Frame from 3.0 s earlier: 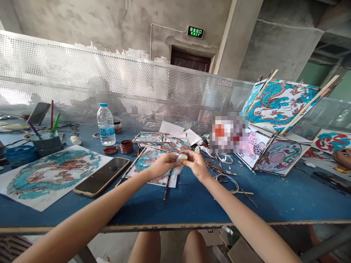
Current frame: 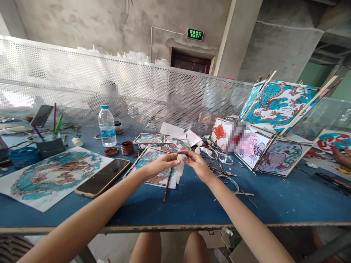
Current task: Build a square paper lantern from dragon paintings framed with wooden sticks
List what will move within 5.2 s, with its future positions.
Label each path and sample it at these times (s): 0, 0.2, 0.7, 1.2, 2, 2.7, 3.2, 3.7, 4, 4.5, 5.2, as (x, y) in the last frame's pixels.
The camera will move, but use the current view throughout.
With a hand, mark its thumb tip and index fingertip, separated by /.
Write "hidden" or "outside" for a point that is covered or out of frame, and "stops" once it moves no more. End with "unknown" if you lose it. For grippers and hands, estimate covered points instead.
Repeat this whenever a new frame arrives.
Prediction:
white glue bottle with yellow label: (180, 161) (180, 158) (180, 158) (180, 158) (182, 153) (182, 145) (182, 147) (181, 155) (179, 163) (178, 165) (196, 148)
right hand: (182, 158)/(178, 153) (183, 158)/(178, 150) (178, 162)/(177, 153) (178, 162)/(178, 154) (181, 156)/(180, 148) (180, 147)/(179, 141) (180, 149)/(180, 143) (179, 159)/(178, 152) (177, 168)/(176, 159) (176, 169)/(176, 163) (198, 142)/(198, 143)

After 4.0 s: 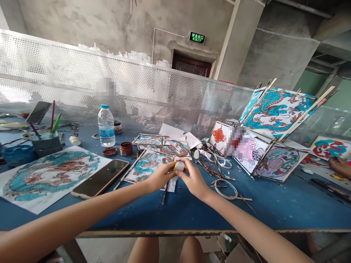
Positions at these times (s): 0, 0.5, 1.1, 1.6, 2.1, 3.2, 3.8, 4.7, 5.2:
white glue bottle with yellow label: (179, 167) (179, 169) (197, 152) (216, 152) (213, 154) (212, 158) stops
stick-framed faded dragon painting: (151, 167) (151, 167) (151, 167) (151, 167) (155, 170) hidden (142, 176) (142, 180) (148, 182)
stick-framed vivid teal and brown dragon painting: (175, 148) (175, 148) (175, 148) (175, 148) (175, 148) (175, 148) (175, 148) (162, 153) (172, 159)
small stick-framed dragon painting: hidden hidden hidden hidden hidden (159, 150) (154, 149) (160, 144) (175, 150)
left hand: (179, 171)/(181, 171) (179, 175)/(183, 172) (163, 183)/(171, 166) (162, 174)/(169, 166) (141, 163)/(147, 152) unknown
right hand: (177, 171)/(176, 162) (176, 172)/(176, 166) (198, 146)/(199, 146) (210, 155)/(215, 151) (207, 160)/(217, 149) (184, 154)/(180, 150) (164, 148)/(165, 146) (180, 149)/(176, 147) (188, 158)/(185, 157)

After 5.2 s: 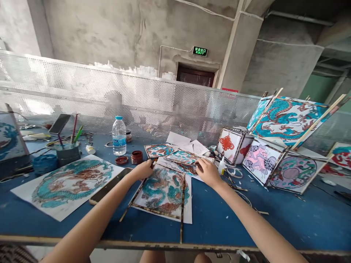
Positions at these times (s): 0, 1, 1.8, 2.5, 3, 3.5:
stick-framed faded dragon painting: (162, 191) (158, 198) stops
stick-framed vivid teal and brown dragon painting: (186, 168) (205, 188) stops
small stick-framed dragon painting: (185, 159) (183, 175) (183, 176) (182, 169) (185, 163) (182, 151)
left hand: (150, 170)/(152, 168) (149, 176)/(151, 176) stops
right hand: (198, 166)/(195, 165) (200, 178)/(203, 168) (200, 169)/(202, 166) (201, 172)/(203, 159) (205, 167)/(208, 156) (191, 148)/(201, 143)

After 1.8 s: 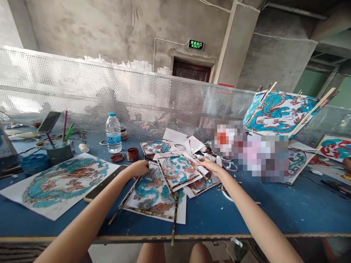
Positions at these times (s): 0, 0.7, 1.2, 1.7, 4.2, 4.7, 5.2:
stick-framed faded dragon painting: (154, 194) (153, 194) (156, 192) (155, 192) (150, 187) (150, 188) (147, 188)
stick-framed vivid teal and brown dragon painting: (201, 183) (201, 183) (201, 183) (201, 183) hidden (226, 186) (192, 204)
small stick-framed dragon painting: (179, 171) (178, 165) (181, 158) (178, 147) stops
left hand: (145, 172)/(147, 172) (146, 172)/(147, 172) (146, 172)/(148, 171) (145, 172)/(147, 172) (141, 165)/(144, 165) stops
right hand: (196, 163)/(198, 161) (197, 167)/(198, 154) (200, 162)/(203, 151) (187, 144)/(196, 139) unknown

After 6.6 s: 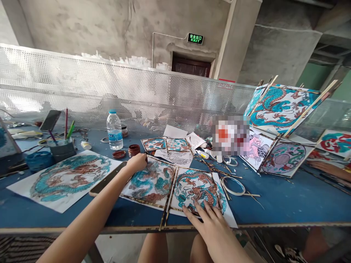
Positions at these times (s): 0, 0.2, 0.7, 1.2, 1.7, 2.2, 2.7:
right hand: (207, 223)/(182, 207) (204, 230)/(185, 204) (176, 184)/(176, 169) unknown

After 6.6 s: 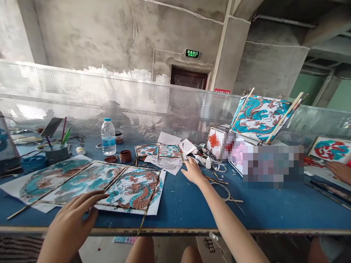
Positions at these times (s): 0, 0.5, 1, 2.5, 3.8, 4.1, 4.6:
white glue bottle with yellow label: (208, 163) (208, 163) (208, 163) (208, 161) hidden (171, 171) (159, 188)
stick-framed vivid teal and brown dragon painting: (133, 188) (140, 191) (140, 191) (140, 195) (140, 196) (142, 196) (139, 197)
left hand: (97, 206)/(110, 190) (151, 167)/(153, 167) (160, 152)/(158, 150) (154, 169)/(156, 165) (154, 170)/(156, 166) stops
right hand: (182, 169)/(182, 164) (184, 170)/(184, 165) (183, 170)/(184, 164) (208, 166)/(211, 162) unknown

